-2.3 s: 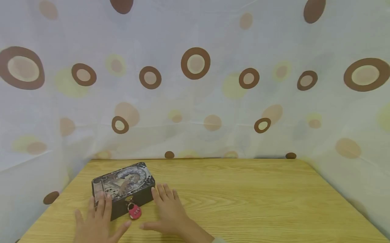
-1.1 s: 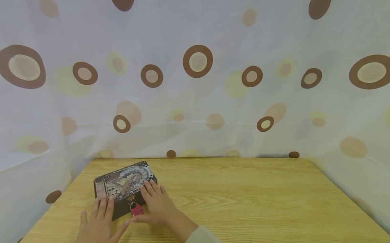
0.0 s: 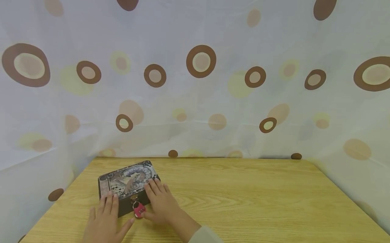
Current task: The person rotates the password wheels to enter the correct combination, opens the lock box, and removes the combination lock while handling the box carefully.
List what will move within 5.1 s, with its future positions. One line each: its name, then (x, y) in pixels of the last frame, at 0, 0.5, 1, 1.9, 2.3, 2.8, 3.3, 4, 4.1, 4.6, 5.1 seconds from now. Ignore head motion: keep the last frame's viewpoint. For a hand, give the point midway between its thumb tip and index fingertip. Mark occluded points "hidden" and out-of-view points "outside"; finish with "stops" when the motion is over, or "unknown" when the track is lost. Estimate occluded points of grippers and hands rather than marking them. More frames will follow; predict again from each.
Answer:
black illustrated tin box: (129, 184) (133, 184) (139, 184) (145, 184) (149, 183) (153, 183) (157, 183) (160, 183) (161, 183) (163, 182) (167, 182)
pink combination padlock: (140, 211) (142, 212) (144, 213) (147, 214) (149, 212) (152, 211) (155, 211) (158, 211) (159, 211) (161, 211) (165, 211)
left hand: (134, 203) (136, 203) (141, 203) (146, 203) (149, 201) (153, 201) (156, 201) unknown
right hand: (150, 195) (154, 195) (159, 195) unknown

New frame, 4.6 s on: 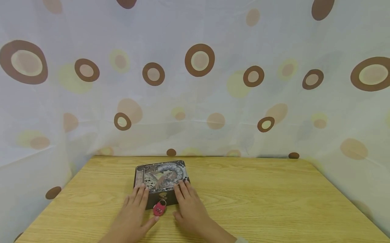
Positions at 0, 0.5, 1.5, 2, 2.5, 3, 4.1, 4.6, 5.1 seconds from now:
black illustrated tin box: (161, 181) (165, 181) (172, 181) (176, 181) (180, 181) (185, 181) (195, 182) (200, 182) (205, 182)
pink combination padlock: (159, 209) (162, 209) (170, 209) (173, 208) (177, 208) (182, 208) (192, 209) (197, 209) (200, 209)
left hand: (160, 199) (163, 199) (170, 199) (174, 198) (178, 198) (183, 199) (192, 199) unknown
right hand: (180, 195) (183, 195) (190, 196) (193, 195) (197, 195) (202, 197) (211, 198) (216, 198) (220, 199)

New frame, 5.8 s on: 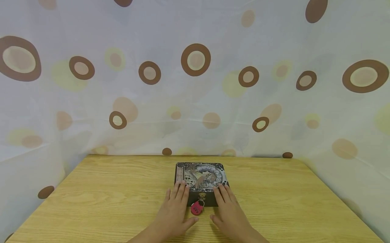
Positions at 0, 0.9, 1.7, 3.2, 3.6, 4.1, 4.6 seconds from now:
left hand: (198, 197) (202, 203) (202, 206) stops
right hand: (216, 198) (216, 196) (212, 205) (210, 204) (209, 203) (205, 208) (206, 209)

